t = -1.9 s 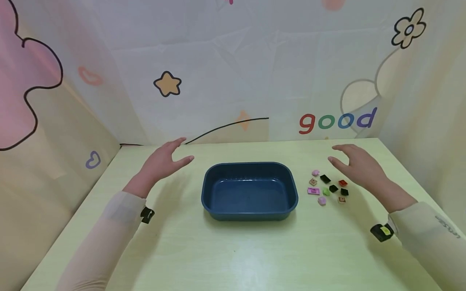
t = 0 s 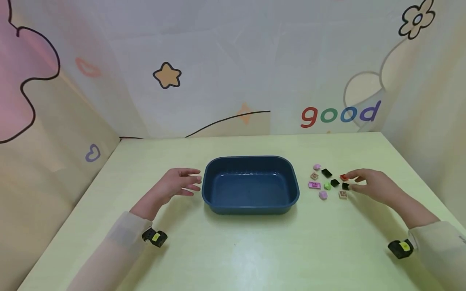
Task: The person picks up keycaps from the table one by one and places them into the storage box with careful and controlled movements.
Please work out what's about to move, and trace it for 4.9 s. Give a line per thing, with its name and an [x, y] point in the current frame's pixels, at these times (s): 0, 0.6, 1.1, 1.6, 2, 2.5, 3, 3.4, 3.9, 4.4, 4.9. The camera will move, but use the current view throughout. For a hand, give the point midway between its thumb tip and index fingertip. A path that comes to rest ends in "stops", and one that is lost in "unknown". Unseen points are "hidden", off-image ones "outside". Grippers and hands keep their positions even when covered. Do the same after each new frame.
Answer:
black keycap: [346, 186] [346, 186] [346, 186] [345, 186] [345, 187] [344, 186] [345, 183] [346, 180] [347, 177] [347, 173] [345, 168]
right hand: [342, 179] [345, 183] [342, 184] [343, 184] [342, 183] [342, 184] [340, 181] [342, 179] [343, 175] [344, 172] [342, 168]

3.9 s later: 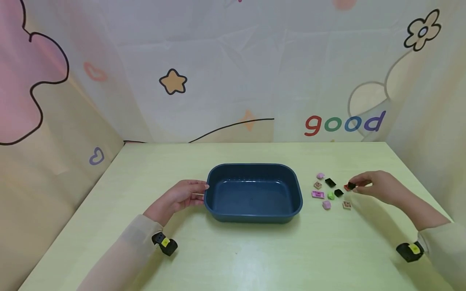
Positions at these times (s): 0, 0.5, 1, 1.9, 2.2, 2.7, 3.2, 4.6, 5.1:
black keycap: [352, 186] [351, 182] [350, 178] [342, 171] [341, 168] [336, 163] [331, 161] [301, 154] [288, 152]
right hand: [347, 184] [348, 182] [346, 177] [339, 171] [337, 168] [332, 164] [328, 160] [299, 156] [287, 153]

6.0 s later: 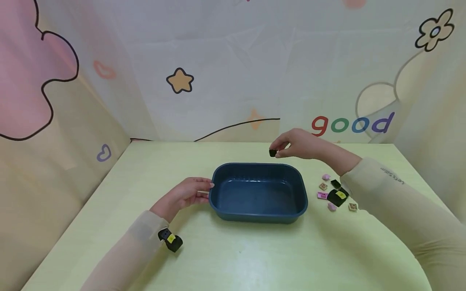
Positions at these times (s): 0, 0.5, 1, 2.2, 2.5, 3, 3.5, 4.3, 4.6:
black keycap: [273, 153] [259, 156] [245, 162] [229, 173] [226, 177] [224, 181] [224, 183] [225, 191] [224, 191]
right hand: [274, 154] [260, 156] [247, 162] [232, 171] [230, 174] [227, 178] [227, 180] [227, 186] [227, 187]

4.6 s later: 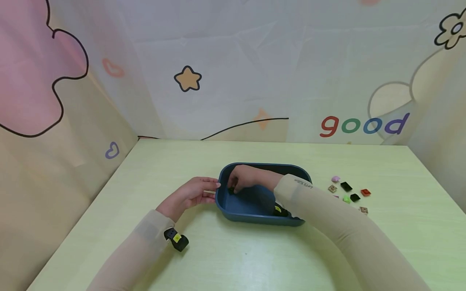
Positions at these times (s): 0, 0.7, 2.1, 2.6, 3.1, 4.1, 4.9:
right hand: [233, 187] [233, 187] [249, 165] [264, 164] [284, 161] [321, 168] [345, 183]

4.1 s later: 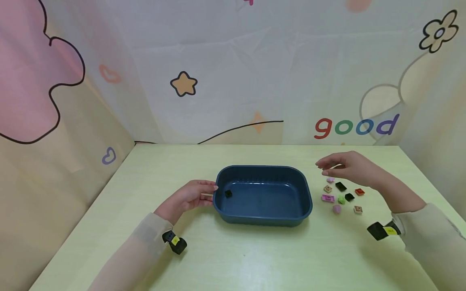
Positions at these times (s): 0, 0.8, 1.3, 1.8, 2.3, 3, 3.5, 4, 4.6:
beige keycap: [358, 209] [358, 209] [358, 209] [358, 209] [358, 209] [359, 209] [361, 207] [363, 204] [364, 197]
right hand: [316, 168] [340, 183] [348, 193] [353, 202] [355, 203] [355, 205] [356, 204] [358, 201] [360, 195]

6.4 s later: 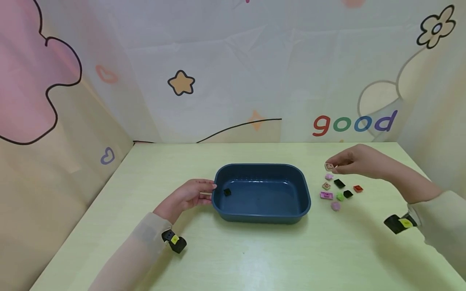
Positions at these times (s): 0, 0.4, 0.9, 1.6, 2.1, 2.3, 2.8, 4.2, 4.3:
beige keycap: [330, 167] [316, 163] [301, 162] [283, 160] [269, 164] [265, 166] [255, 174] [242, 188] [241, 189]
right hand: [325, 167] [311, 165] [298, 164] [282, 162] [268, 165] [265, 166] [255, 173] [244, 185] [243, 187]

